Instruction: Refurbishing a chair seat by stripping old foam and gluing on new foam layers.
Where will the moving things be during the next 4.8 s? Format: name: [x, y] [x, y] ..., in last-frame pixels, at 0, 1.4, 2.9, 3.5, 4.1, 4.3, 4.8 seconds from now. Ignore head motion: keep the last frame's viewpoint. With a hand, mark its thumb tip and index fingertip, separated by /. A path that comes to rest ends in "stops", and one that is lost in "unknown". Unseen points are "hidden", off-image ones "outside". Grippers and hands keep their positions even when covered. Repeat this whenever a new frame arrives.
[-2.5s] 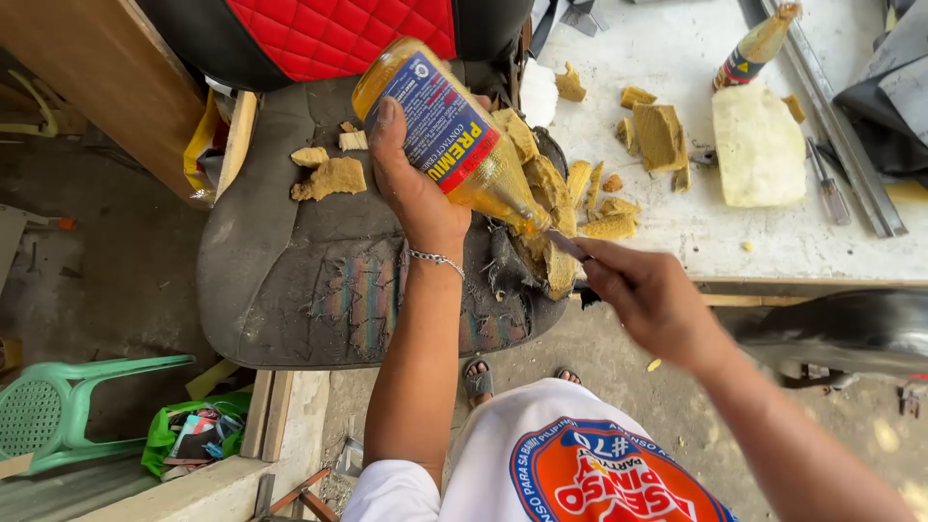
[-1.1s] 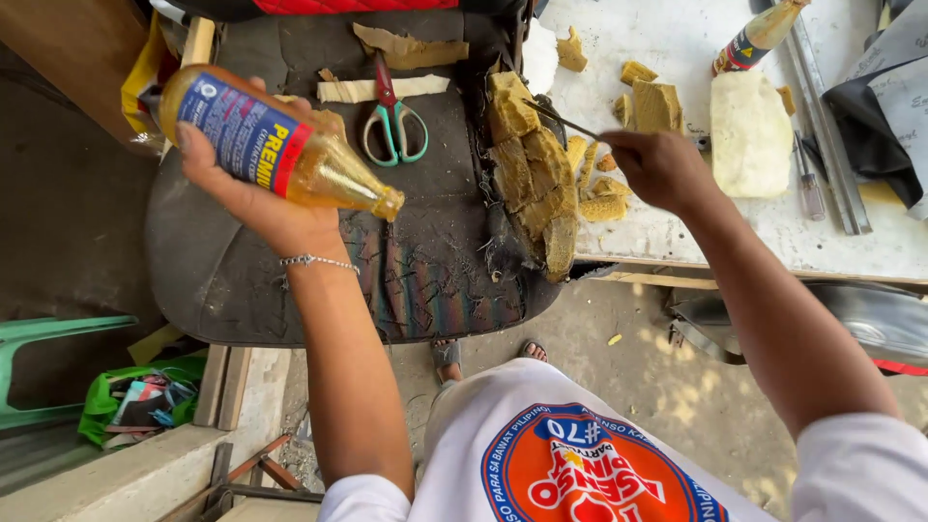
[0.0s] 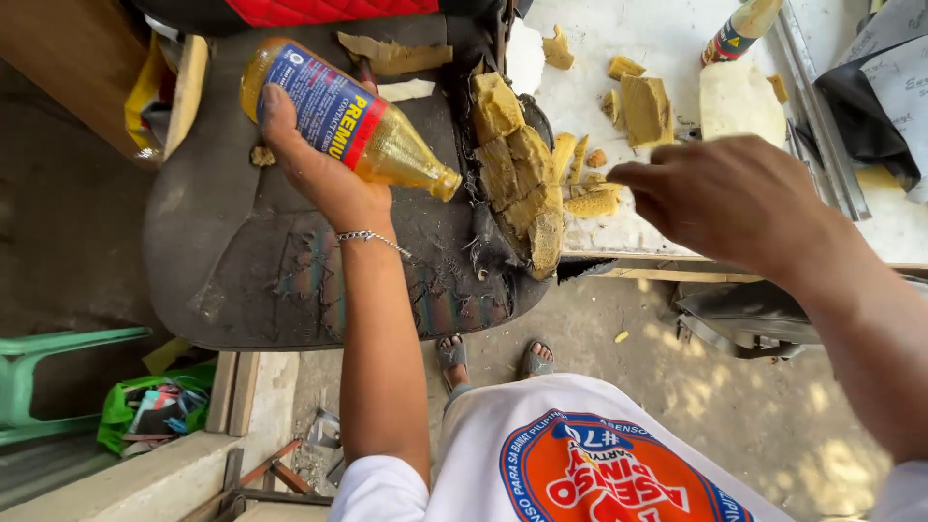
amber contact cement bottle with blue label: [341, 119] [500, 112] [319, 183] [333, 166] [339, 147] [342, 141] [359, 152]
long thin metal blade: [616, 180] [575, 219] [608, 242] [645, 206] [623, 165] [600, 213] [583, 209]
left hand: [274, 100]/[291, 77] [436, 58]/[447, 67] [256, 190]/[273, 141] [269, 161]/[302, 123] [270, 146]/[304, 107] [259, 130]/[308, 95] [271, 132]/[293, 121]
right hand: [629, 197]/[611, 171] [578, 224]/[590, 250] [620, 264]/[611, 239] [588, 212]/[587, 186] [674, 187]/[637, 158] [646, 242]/[611, 209] [618, 233]/[583, 206]

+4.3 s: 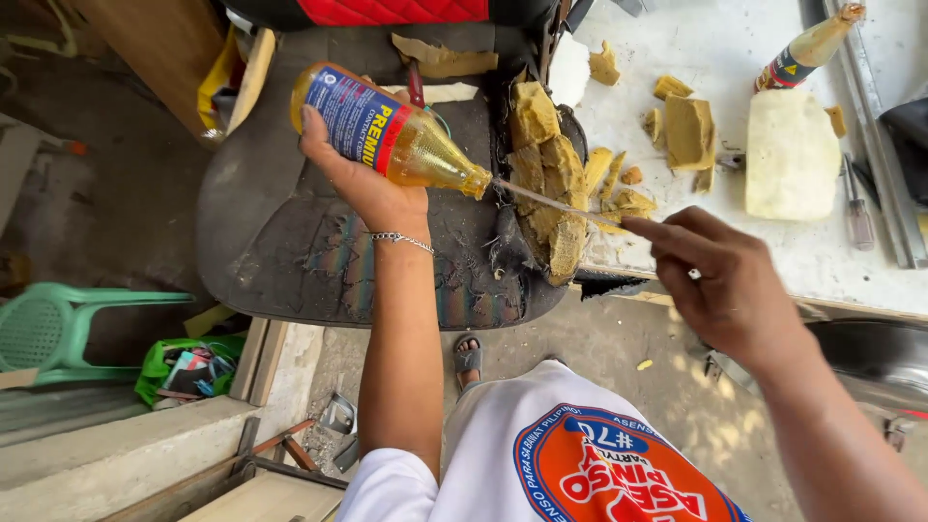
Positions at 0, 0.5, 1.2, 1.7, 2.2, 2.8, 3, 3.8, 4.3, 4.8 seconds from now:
amber contact cement bottle with blue label: [380, 133] [393, 145] [423, 157] [375, 138] [469, 206] [405, 142] [375, 131] stops
long thin metal blade: [616, 223] [601, 218] [568, 206] [591, 215] [627, 102] [638, 82] [680, 90] [643, 67] [551, 87] [574, 100]
left hand: [308, 117]/[355, 90] [318, 119]/[340, 112] [362, 145]/[379, 125] [306, 133]/[342, 102] [493, 160]/[509, 182] [387, 89]/[392, 117] [378, 87]/[347, 99] [492, 183]/[476, 194] [475, 185]/[464, 197] [470, 186]/[466, 193]
right hand: [660, 256]/[627, 220] [633, 245]/[601, 215] [580, 213]/[561, 217] [619, 232]/[592, 233] [629, 102]/[613, 102] [633, 86]/[628, 80] [657, 99]/[652, 89] [600, 80]/[599, 79] [549, 102]/[545, 89] [540, 146]/[557, 155]

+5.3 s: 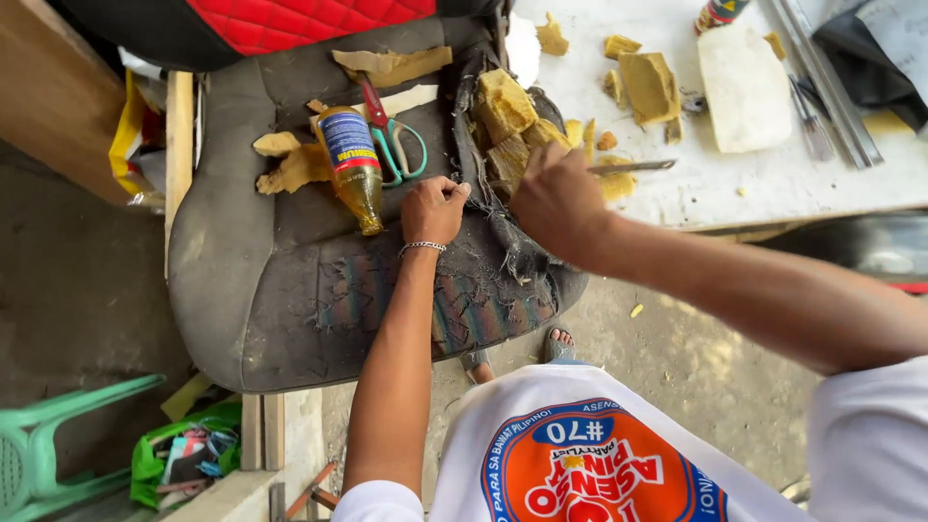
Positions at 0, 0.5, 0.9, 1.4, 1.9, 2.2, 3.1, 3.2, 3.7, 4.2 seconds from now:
amber contact cement bottle with blue label: [351, 162] [351, 162] [351, 162] [351, 162] [351, 162] [351, 162] [372, 135] [402, 135] [506, 137] [434, 113]
long thin metal blade: [587, 171] [627, 212] [619, 237] [528, 209] [542, 224] [539, 214] [610, 256] [641, 248] [715, 254] [631, 200]
left hand: [466, 188]/[461, 195] [462, 186]/[456, 189] [464, 187]/[461, 193] [464, 189]/[458, 197] [464, 187]/[459, 200] [464, 186]/[458, 204] [374, 95]/[368, 120] [401, 95]/[382, 119] [568, 111]/[448, 121] [458, 98]/[396, 86]
right hand: [549, 199]/[562, 193] [553, 229]/[568, 230] [564, 262]/[563, 274] [552, 242]/[557, 239] [562, 224]/[565, 241] [557, 216]/[543, 196] [622, 269]/[608, 266] [651, 257]/[636, 253] [638, 218]/[614, 212] [628, 195]/[609, 202]

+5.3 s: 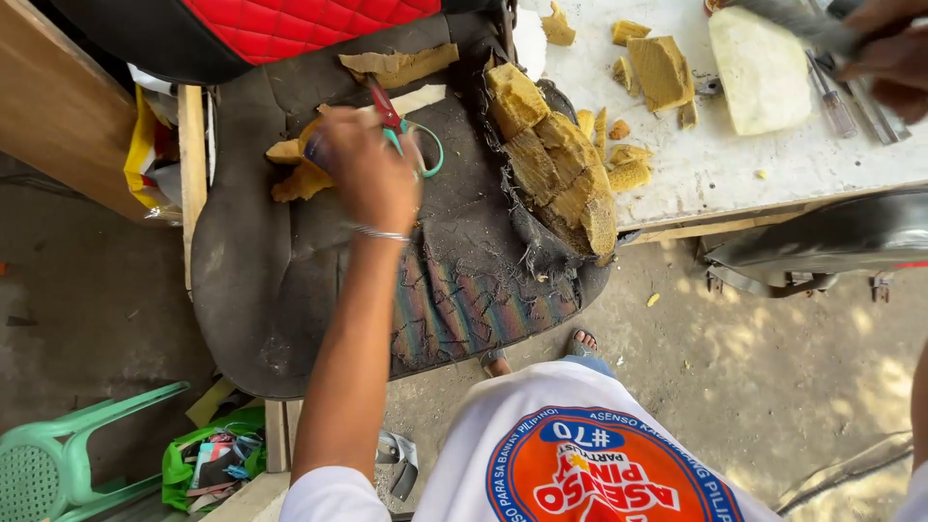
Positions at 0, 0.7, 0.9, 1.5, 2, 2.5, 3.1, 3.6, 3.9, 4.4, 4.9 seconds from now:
amber contact cement bottle with blue label: [331, 149] [351, 161] stops
long thin metal blade: [826, 32] [611, 112] [601, 103] [619, 128] [620, 148] [596, 115] [567, 105] [516, 209] [772, 153] [615, 267] [641, 237]
left hand: [419, 139]/[384, 144] [476, 178]/[469, 208] [476, 179]/[470, 204] [475, 179]/[471, 204] [474, 185]/[472, 195] [473, 179]/[467, 204] [476, 185]/[473, 197] [479, 185]/[476, 196] [476, 181]/[475, 199] [476, 181]/[473, 202] [345, 129]/[298, 151]
right hand: [822, 70]/[805, 60] [584, 110]/[577, 127] [570, 112]/[564, 127] [565, 146]/[585, 175] [576, 159]/[578, 170] [537, 112]/[541, 104] [516, 115]/[526, 119] [554, 217]/[568, 224] [620, 177]/[611, 170] [645, 274]/[648, 273] [659, 252]/[645, 237]

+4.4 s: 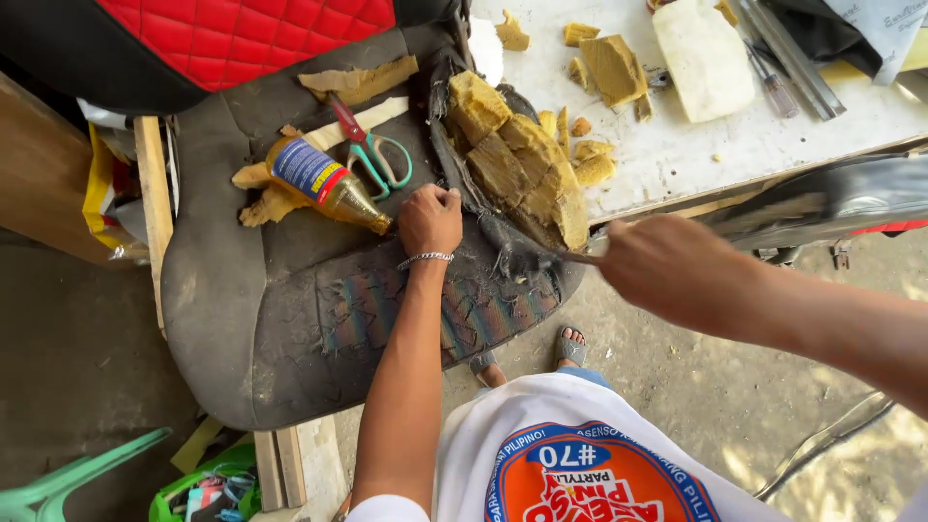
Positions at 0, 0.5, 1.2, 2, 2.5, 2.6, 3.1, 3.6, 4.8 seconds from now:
amber contact cement bottle with blue label: [322, 181] [320, 184] [334, 114] [321, 99] [275, 169] [302, 204] [332, 230] stops
long thin metal blade: [594, 261] [616, 229] [567, 199] [489, 198] [605, 143] [669, 133] [905, 98] outside [775, 120]
large cream-white foam sheet: [703, 58] [703, 58] [703, 58] [703, 58] [703, 58] [703, 58] [703, 58] [774, 33] [739, 156]
left hand: [450, 190]/[449, 212] [313, 152]/[267, 178] [304, 72]/[273, 109] [299, 46]/[233, 60] [246, 125]/[245, 166] [298, 161]/[273, 182] [548, 108]/[531, 79] [732, 40]/[737, 25] [698, 181]/[690, 147]
right hand: [624, 264]/[626, 263] [634, 242]/[619, 228] [541, 205]/[531, 186] [491, 204]/[475, 198] [610, 180]/[587, 162] [673, 144]/[648, 127] [927, 115]/[912, 105] outside [788, 127]/[778, 119]

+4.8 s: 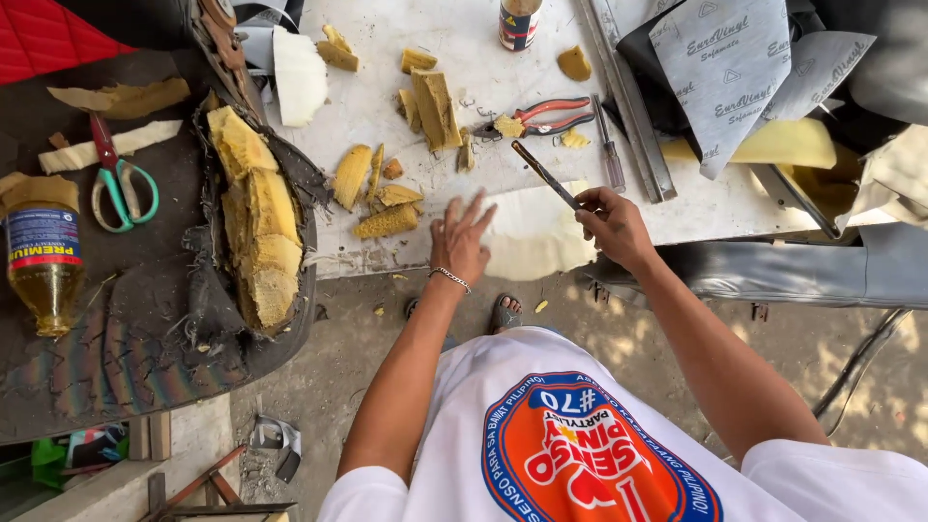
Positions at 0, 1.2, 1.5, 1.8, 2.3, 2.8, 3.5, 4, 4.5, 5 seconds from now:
long thin metal blade: [573, 203] [566, 217] [571, 280] [576, 222] [572, 263] [555, 257] [559, 222] [588, 233] [584, 228] [598, 235]
large cream-white foam sheet: [536, 232] [491, 223] stops
left hand: [489, 250]/[489, 213] [497, 244]/[470, 191] [498, 239]/[469, 189] [500, 237]/[466, 188] [487, 255]/[467, 193] [473, 265]/[459, 190] [471, 263]/[450, 186] [468, 263]/[448, 185] stops
right hand: [580, 214]/[579, 202] [563, 219]/[556, 211] [575, 282]/[569, 273] [575, 230]/[571, 220] [577, 274]/[575, 265] [554, 270]/[549, 261] [556, 225]/[544, 214] [575, 238]/[565, 234] [578, 246]/[574, 243] [586, 246]/[585, 242]

